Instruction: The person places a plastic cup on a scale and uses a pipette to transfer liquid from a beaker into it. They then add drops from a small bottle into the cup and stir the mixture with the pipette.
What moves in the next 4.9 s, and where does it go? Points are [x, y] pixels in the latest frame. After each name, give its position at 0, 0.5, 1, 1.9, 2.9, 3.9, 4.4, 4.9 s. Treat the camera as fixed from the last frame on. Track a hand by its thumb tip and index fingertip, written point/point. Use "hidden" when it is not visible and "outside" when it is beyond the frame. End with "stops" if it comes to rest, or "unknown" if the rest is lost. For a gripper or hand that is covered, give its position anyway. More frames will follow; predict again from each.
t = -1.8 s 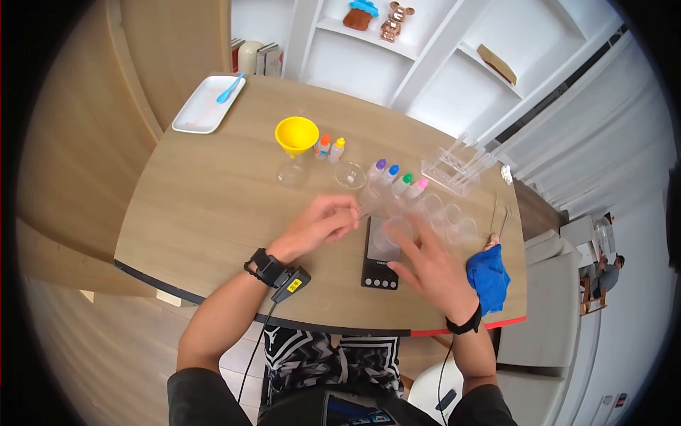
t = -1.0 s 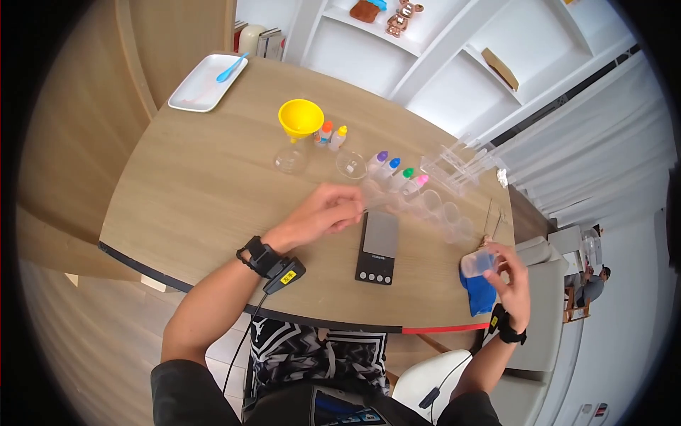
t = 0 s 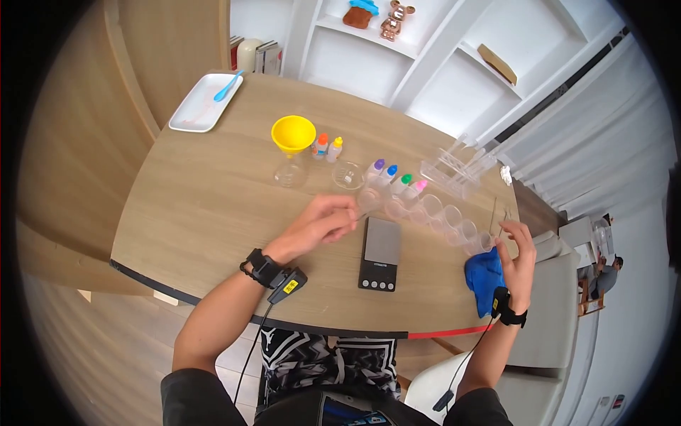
clear plastic pipette: [363, 214] [369, 230] [380, 238] [388, 236] [390, 243] [519, 176] [489, 157] [476, 164]
left hand: [354, 213]/[350, 229] [356, 238]/[356, 243] [371, 244]/[373, 251] [371, 247]/[371, 247] [370, 249]/[375, 256] [367, 242]/[370, 248] [358, 233]/[372, 238] [358, 241]/[374, 239]
right hand: [496, 243]/[501, 225] [392, 259]/[386, 259] [400, 242]/[395, 226] [415, 242]/[414, 226] [419, 238]/[414, 226] [545, 174]/[538, 167] [504, 142]/[501, 141] [482, 150]/[486, 145]

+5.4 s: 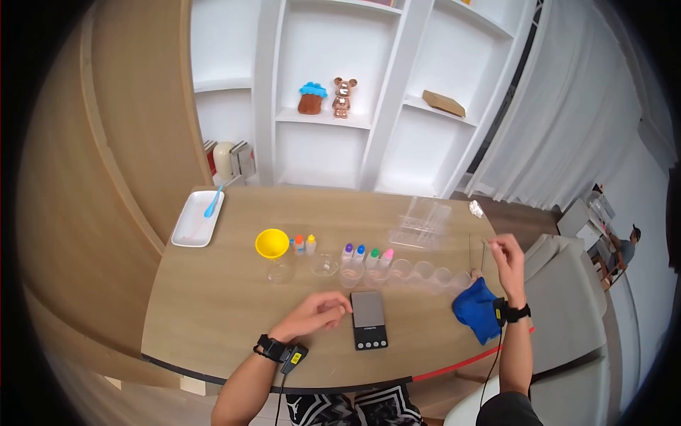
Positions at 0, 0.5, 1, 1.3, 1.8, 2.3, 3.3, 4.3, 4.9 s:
clear plastic cup: [460, 282] [461, 282] [481, 252] [389, 231] [291, 230] [279, 235] [362, 211] [459, 279] [449, 284]
left hand: [344, 312]/[349, 314] [292, 291]/[299, 295] [257, 254]/[255, 226] [275, 261]/[268, 231] stops
right hand: [492, 246]/[491, 243] [456, 294]/[465, 271] [471, 267]/[484, 243] [384, 255]/[387, 216] [296, 246]/[290, 214] [290, 245]/[272, 220] [359, 227]/[361, 190] [451, 294]/[456, 264] [450, 289]/[454, 264]

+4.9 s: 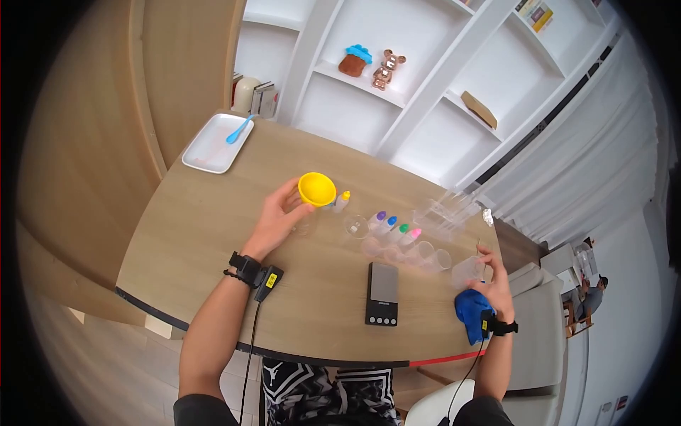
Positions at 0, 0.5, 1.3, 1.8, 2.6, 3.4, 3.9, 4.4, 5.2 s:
clear plastic cup: [468, 269] [387, 184] [329, 180] [421, 197] [461, 270] [456, 275] [452, 280] stops
clear plastic cup: [439, 260] [439, 260] [439, 260] [439, 260] [439, 260] [445, 260] [465, 231] [371, 182] [335, 179]
right hand: [467, 284]/[478, 261] [389, 207]/[393, 169] [346, 191]/[323, 174] [424, 214]/[427, 173] [459, 280]/[464, 256] [439, 274]/[445, 248] [461, 245]/[468, 220] [373, 198]/[376, 162] [351, 192]/[330, 168]

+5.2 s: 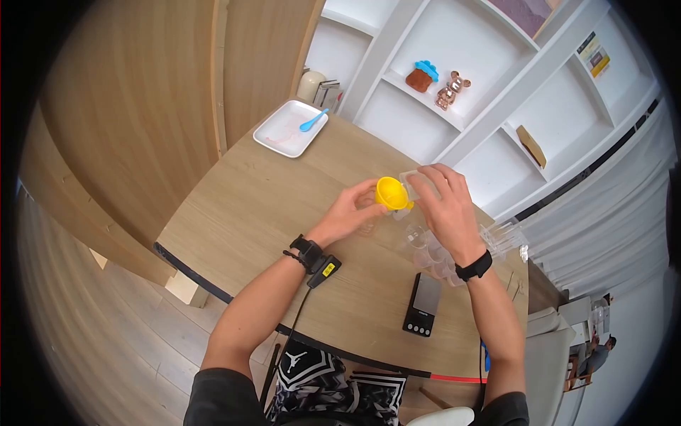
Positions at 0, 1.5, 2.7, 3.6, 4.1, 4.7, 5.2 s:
clear plastic cup: [416, 187] [485, 286] stops
clear plastic cup: [464, 273] [464, 273] [484, 267] [417, 187] [415, 186] [414, 189] [498, 236]
right hand: [424, 203]/[413, 177] [477, 295]/[487, 272] [485, 279]/[497, 256] [414, 205]/[419, 169] [414, 204]/[412, 169] [421, 202]/[406, 176] [496, 245]/[504, 213]

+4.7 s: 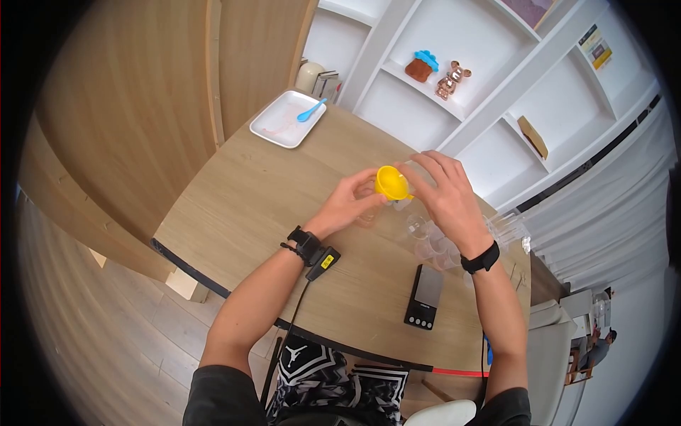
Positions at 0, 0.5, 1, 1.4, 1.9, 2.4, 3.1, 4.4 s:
clear plastic cup: [415, 178] [501, 227] [483, 269] [477, 272] stops
clear plastic cup: [442, 259] [442, 259] [442, 259] [442, 259] [442, 259] [442, 259] [478, 216] [414, 183]
right hand: [422, 192]/[406, 164] [500, 236]/[508, 203] [476, 277]/[484, 254] [467, 281]/[475, 258] [462, 273]/[473, 249] [452, 269]/[465, 248] [473, 227]/[483, 200] [409, 201]/[398, 166]

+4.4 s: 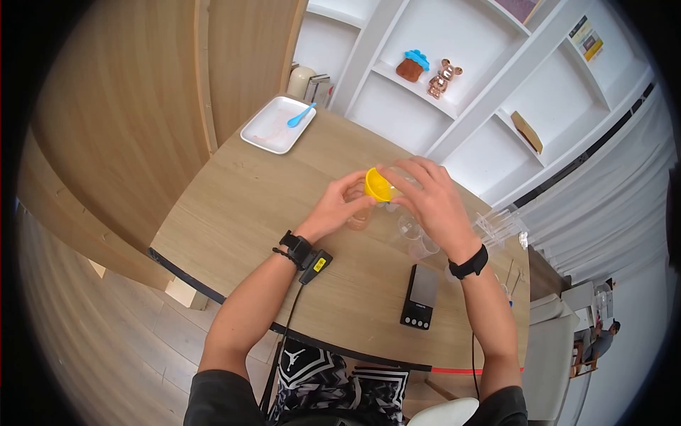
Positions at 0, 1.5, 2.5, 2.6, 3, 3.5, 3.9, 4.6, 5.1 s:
clear plastic cup: [402, 183] [451, 259] [442, 261] stops
clear plastic cup: [419, 248] [419, 248] [447, 230] [459, 216] [421, 178] [404, 175] [402, 177] [458, 236] [435, 246]
right hand: [398, 202]/[385, 167] [446, 269]/[455, 245] [447, 242]/[458, 218] [454, 228]/[466, 203] [416, 194]/[426, 165] [405, 191]/[406, 161] [412, 190]/[396, 165] [455, 246]/[461, 217] [429, 261]/[439, 233]

